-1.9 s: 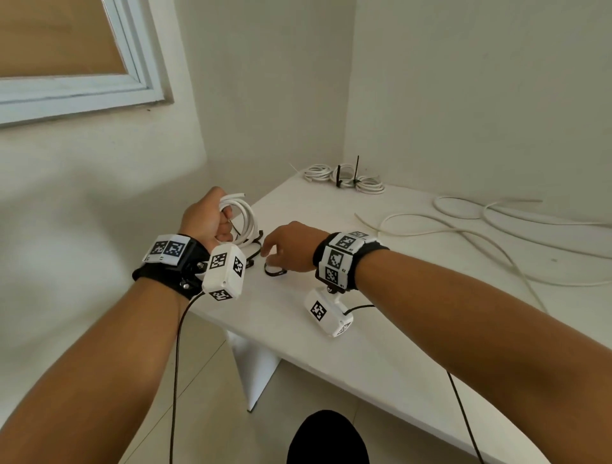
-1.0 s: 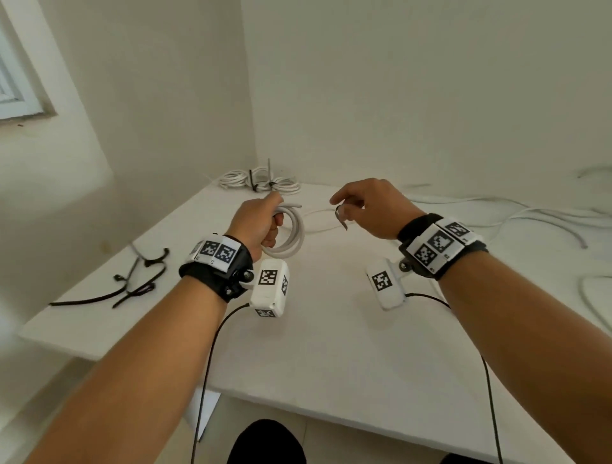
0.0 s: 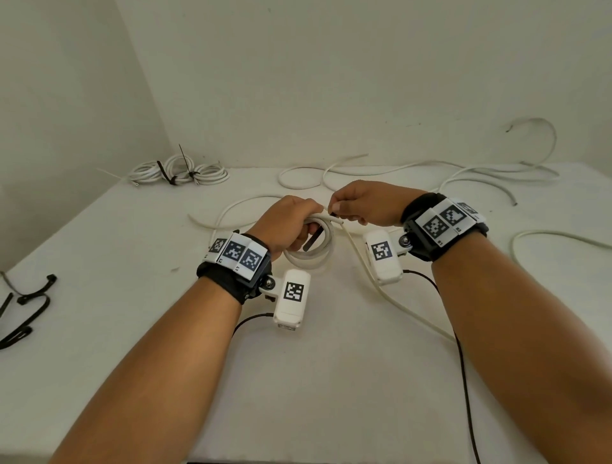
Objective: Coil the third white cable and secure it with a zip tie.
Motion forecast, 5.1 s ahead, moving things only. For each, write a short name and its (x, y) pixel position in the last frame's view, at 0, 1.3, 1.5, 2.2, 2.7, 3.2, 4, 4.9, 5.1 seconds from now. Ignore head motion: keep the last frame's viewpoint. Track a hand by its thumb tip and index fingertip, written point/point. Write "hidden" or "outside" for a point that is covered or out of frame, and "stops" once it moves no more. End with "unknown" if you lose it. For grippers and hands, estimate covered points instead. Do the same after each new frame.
white cable: (312, 242) (298, 243) (301, 242) (294, 231) (291, 228) (292, 228) (301, 230) (304, 236) (306, 236)
black zip tie: (315, 236) (300, 207) (304, 204) (297, 194) (301, 205) (303, 206) (310, 213) (305, 206) (314, 194)
left hand: (317, 207)/(311, 229) (294, 212)/(300, 224) (299, 206)/(301, 218) (288, 195)/(293, 203) (285, 189)/(286, 203) (288, 193)/(288, 203) (305, 198)/(309, 207) stops
right hand: (331, 207)/(334, 223) (299, 198)/(303, 197) (305, 190)/(312, 191) (304, 172)/(301, 178) (299, 191)/(304, 197) (304, 190)/(306, 197) (309, 191)/(308, 194) (305, 179)/(300, 199) (316, 175)/(310, 190)

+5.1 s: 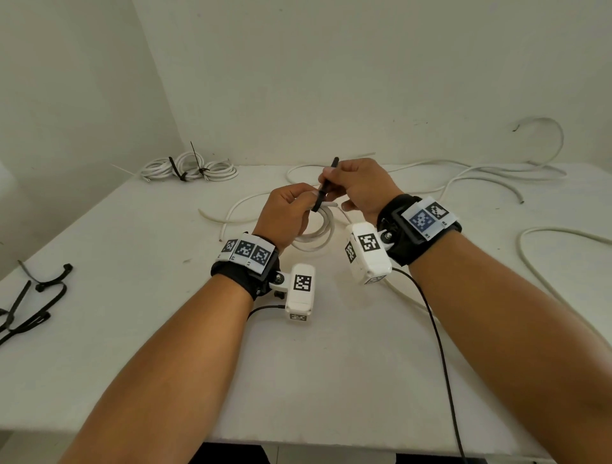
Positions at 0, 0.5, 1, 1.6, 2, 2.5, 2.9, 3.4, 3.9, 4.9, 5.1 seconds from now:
white cable: (317, 228) (326, 228) (332, 230) (306, 211) (279, 196) (245, 163) (241, 165) (239, 166) (248, 165) stops
black zip tie: (324, 188) (332, 182) (338, 177) (300, 175) (278, 161) (235, 146) (232, 154) (231, 163) stops
white cable: (411, 300) (411, 300) (411, 300) (411, 300) (411, 300) (411, 300) (411, 300) (411, 300) (411, 300) (265, 174) (286, 173)
left hand: (311, 194)/(321, 203) (320, 187)/(322, 200) (339, 201)/(332, 198) (299, 185)/(299, 186) (266, 193)/(251, 182) (200, 255)/(168, 213) (198, 258)/(171, 215) (197, 259)/(170, 214) (199, 256)/(169, 214) (237, 176)/(236, 202) (265, 174)/(275, 195)
right hand: (326, 169)/(320, 184) (335, 163)/(331, 180) (337, 163)/(333, 178) (314, 172)/(305, 197) (286, 166)/(284, 181) (238, 163)/(253, 159) (242, 167)/(249, 157) (239, 176)/(247, 168) (228, 201)/(234, 201) (264, 168)/(265, 172) (280, 160)/(292, 169)

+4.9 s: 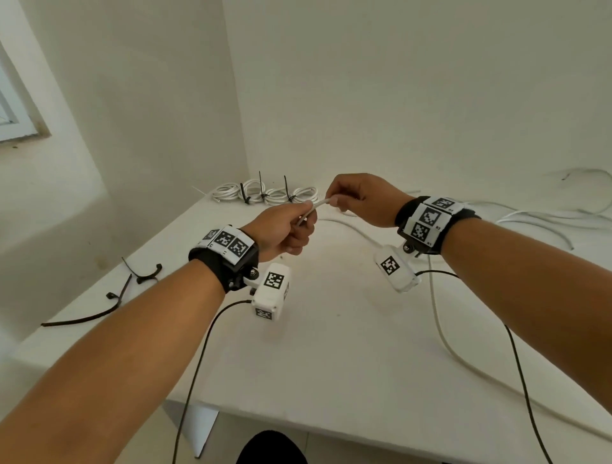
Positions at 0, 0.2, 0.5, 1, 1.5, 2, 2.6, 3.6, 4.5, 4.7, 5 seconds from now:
white cable: (320, 203) (339, 204) (352, 201) (319, 223) (339, 237) (343, 223) (347, 204) (349, 227) (352, 201) (344, 204) (341, 222)
left hand: (310, 204)/(309, 225) (336, 205)/(346, 223) (356, 199)/(357, 216) (302, 165)/(314, 177) (343, 210)/(340, 228) (346, 218)/(342, 242) (341, 186)/(347, 204) (350, 224)/(345, 243) (345, 187)/(347, 219) (348, 176)/(350, 203) (339, 176)/(344, 196)
right hand: (332, 199)/(332, 203) (347, 194)/(355, 202) (358, 198)/(362, 218) (334, 235)/(321, 241) (344, 246)/(346, 253) (356, 222)/(361, 223) (359, 206)/(362, 227) (354, 234)/(357, 237) (369, 205)/(359, 215) (367, 222)/(365, 238) (354, 232)/(360, 248)

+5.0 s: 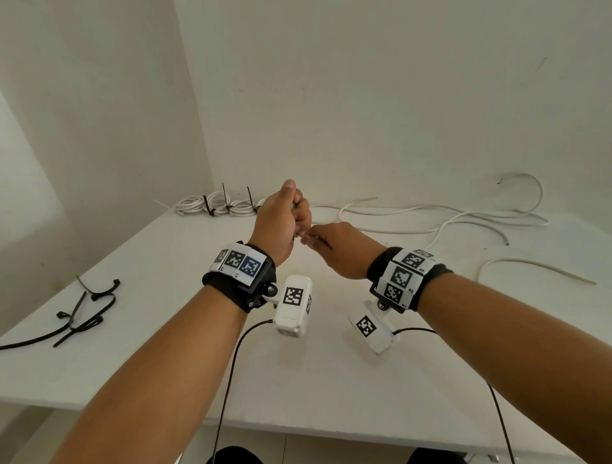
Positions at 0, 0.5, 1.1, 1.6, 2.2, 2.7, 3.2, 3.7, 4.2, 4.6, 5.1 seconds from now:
white cable: (304, 230) (312, 247) (316, 228) (316, 221) (297, 198) (298, 254) (319, 239) (315, 229) (308, 205) (291, 220) (299, 219)
left hand: (290, 185)/(294, 203) (308, 215)/(303, 237) (307, 216)/(307, 241) (312, 213)/(302, 238) (283, 167)/(291, 192) (298, 195)/(296, 219) (310, 232)/(307, 256) (308, 223)/(300, 246) (287, 185)/(297, 211) (292, 182)/(294, 207) (312, 221)/(297, 236)
right hand: (308, 237)/(315, 252) (305, 253)/(309, 258) (308, 233)/(313, 230) (319, 213)/(317, 214) (312, 228)/(308, 244) (305, 258)/(307, 265) (311, 242)/(316, 240) (318, 216)/(320, 214) (319, 218)/(322, 240) (302, 246)/(306, 256) (301, 259)/(303, 266)

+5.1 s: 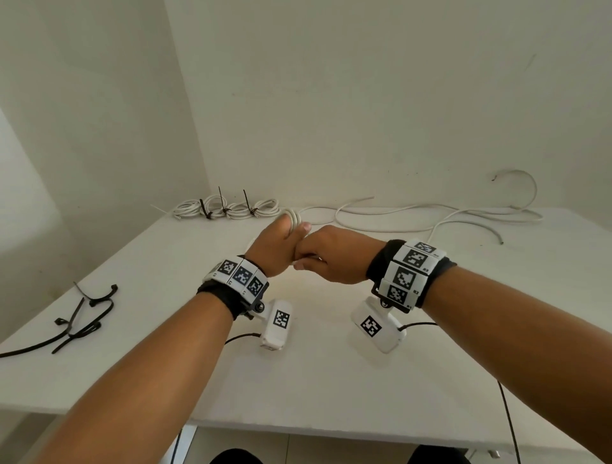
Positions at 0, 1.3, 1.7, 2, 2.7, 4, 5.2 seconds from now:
white cable: (294, 220) (312, 231) (298, 232) (283, 231) (228, 240) (44, 289) (315, 231)
black zip tie: (96, 300) (96, 300) (96, 300) (96, 300) (96, 300) (105, 288) (326, 195)
left hand: (306, 222)/(292, 238) (295, 198)/(294, 229) (280, 187)/(289, 225) (266, 195)/(272, 223) (211, 214)/(222, 233) (25, 277)/(18, 289) (302, 209)/(308, 225)
right hand: (296, 260)/(298, 267) (315, 226)/(310, 202) (308, 222)/(300, 200) (298, 217)/(286, 200) (234, 211)/(222, 212) (121, 287)/(118, 287) (325, 194)/(323, 202)

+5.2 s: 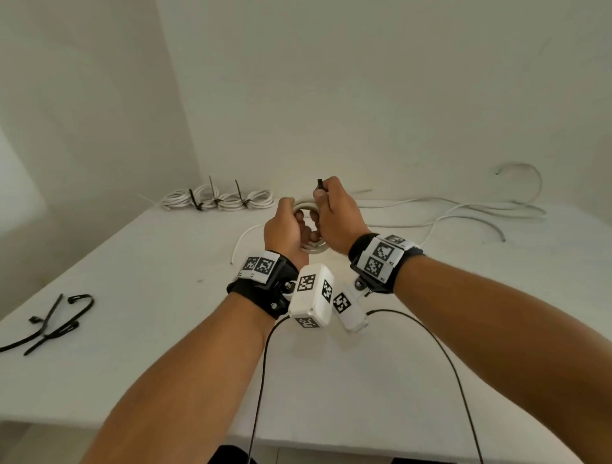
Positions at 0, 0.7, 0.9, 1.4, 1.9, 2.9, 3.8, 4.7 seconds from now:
white cable: (309, 227) (315, 251) (317, 257) (319, 268) (317, 270) (311, 266) (311, 255) (295, 253)
black zip tie: (321, 188) (347, 226) (345, 228) (321, 257) (307, 264) (314, 230) (314, 215) (299, 234)
left hand: (296, 203)/(301, 221) (306, 221)/(304, 238) (312, 226)/(309, 245) (322, 234)/(318, 253) (315, 237)/(314, 249) (305, 233)/(310, 245) (306, 217)/(314, 225) (290, 224)/(301, 233)
right hand: (320, 188)/(318, 196) (341, 198)/(350, 212) (332, 192)/(351, 210) (320, 219)/(346, 232) (306, 218)/(324, 231) (314, 229)/(315, 229) (311, 207)/(316, 215) (299, 222)/(299, 234)

